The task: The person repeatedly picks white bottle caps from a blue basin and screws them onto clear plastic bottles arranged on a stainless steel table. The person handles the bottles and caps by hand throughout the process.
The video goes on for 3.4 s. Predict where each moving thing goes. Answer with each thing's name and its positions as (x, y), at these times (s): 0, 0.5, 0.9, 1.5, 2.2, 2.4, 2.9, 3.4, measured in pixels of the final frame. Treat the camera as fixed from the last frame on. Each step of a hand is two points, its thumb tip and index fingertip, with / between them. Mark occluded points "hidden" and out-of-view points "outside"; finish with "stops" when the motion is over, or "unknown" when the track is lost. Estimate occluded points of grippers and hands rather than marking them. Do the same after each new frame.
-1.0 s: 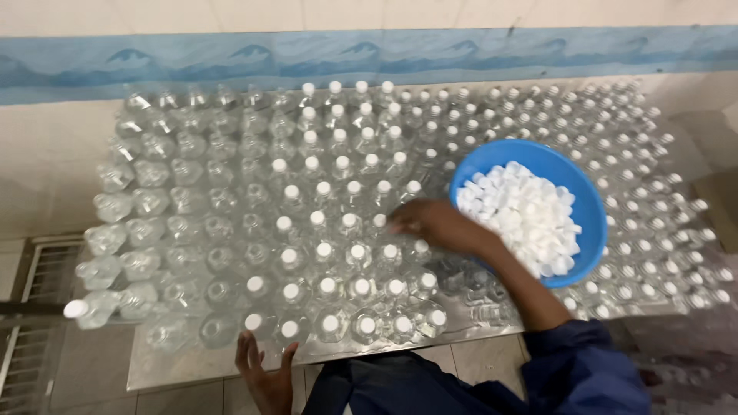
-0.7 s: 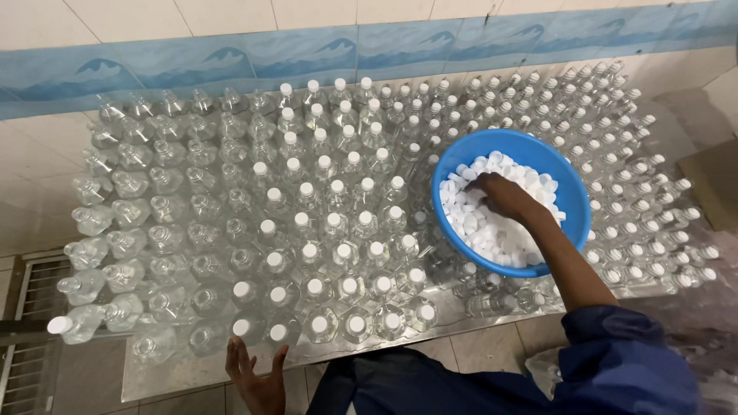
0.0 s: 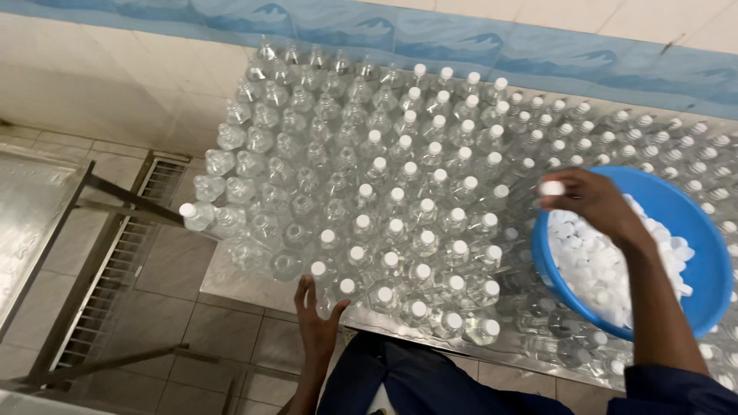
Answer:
white bottle cap: (552, 188) (333, 205) stops
white bottle cap: hidden hidden hidden hidden hidden hidden (603, 210) (355, 178)
right hand: (542, 200)/(541, 182) (333, 215)/(324, 204) (330, 207)/(329, 202) (330, 208)/(329, 211) (425, 214)/(417, 206) (581, 218)/(575, 214) (610, 218)/(590, 208) (350, 184)/(348, 175)

